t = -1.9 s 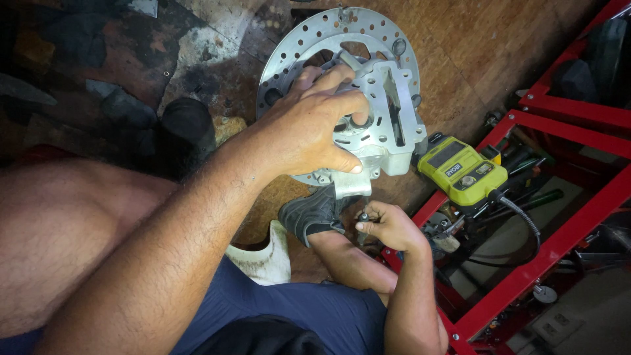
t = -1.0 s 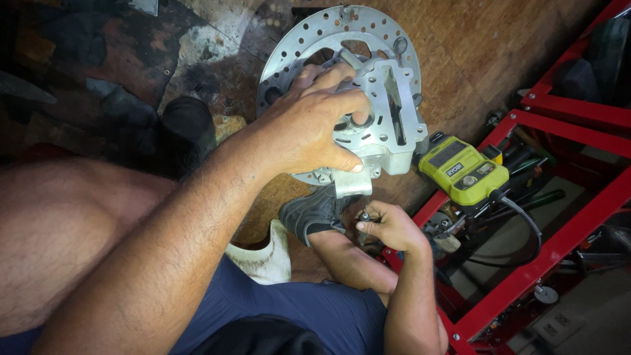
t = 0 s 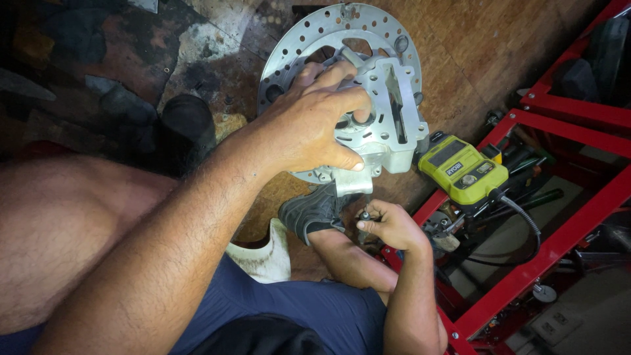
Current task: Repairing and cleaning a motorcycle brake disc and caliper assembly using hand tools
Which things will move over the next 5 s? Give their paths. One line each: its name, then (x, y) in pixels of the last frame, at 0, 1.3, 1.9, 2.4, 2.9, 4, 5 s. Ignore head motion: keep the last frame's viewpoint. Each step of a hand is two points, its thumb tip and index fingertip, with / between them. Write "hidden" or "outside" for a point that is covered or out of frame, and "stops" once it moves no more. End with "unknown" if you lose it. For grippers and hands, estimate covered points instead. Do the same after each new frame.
right hand: (357, 225)/(365, 223) (358, 226)/(368, 225) (358, 227)/(366, 225) (360, 224)/(367, 223) (359, 225)/(368, 224) (356, 225)/(365, 225) (347, 216)/(352, 213)

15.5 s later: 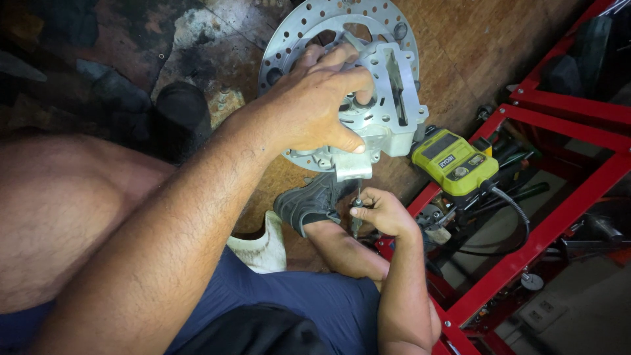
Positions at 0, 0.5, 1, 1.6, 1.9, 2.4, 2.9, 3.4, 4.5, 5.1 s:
silver aluminum cylinder head: (363, 101) (363, 101) (363, 101) (364, 102) (363, 102) (362, 102) (363, 102) (362, 102) (323, 103) (316, 103)
rotary tool flex-shaft handpiece: (357, 208) (357, 209) (357, 209) (357, 208) (357, 210) (356, 208) (357, 209) (358, 208) (352, 211) (338, 209)
left hand: (352, 155)/(359, 104) (353, 155)/(360, 105) (353, 154)/(361, 105) (355, 155)/(361, 106) (353, 155)/(360, 104) (352, 153)/(360, 102) (353, 155)/(359, 105) (353, 154)/(359, 104) (332, 141)/(340, 95) (462, 207)/(474, 175)
right hand: (351, 211)/(359, 208) (351, 211)/(360, 209) (351, 212)/(357, 209) (351, 210)/(357, 207) (351, 212)/(358, 209) (351, 210)/(358, 207) (352, 211)/(359, 208) (351, 211)/(359, 208) (344, 214)/(347, 204) (339, 204)/(341, 195)

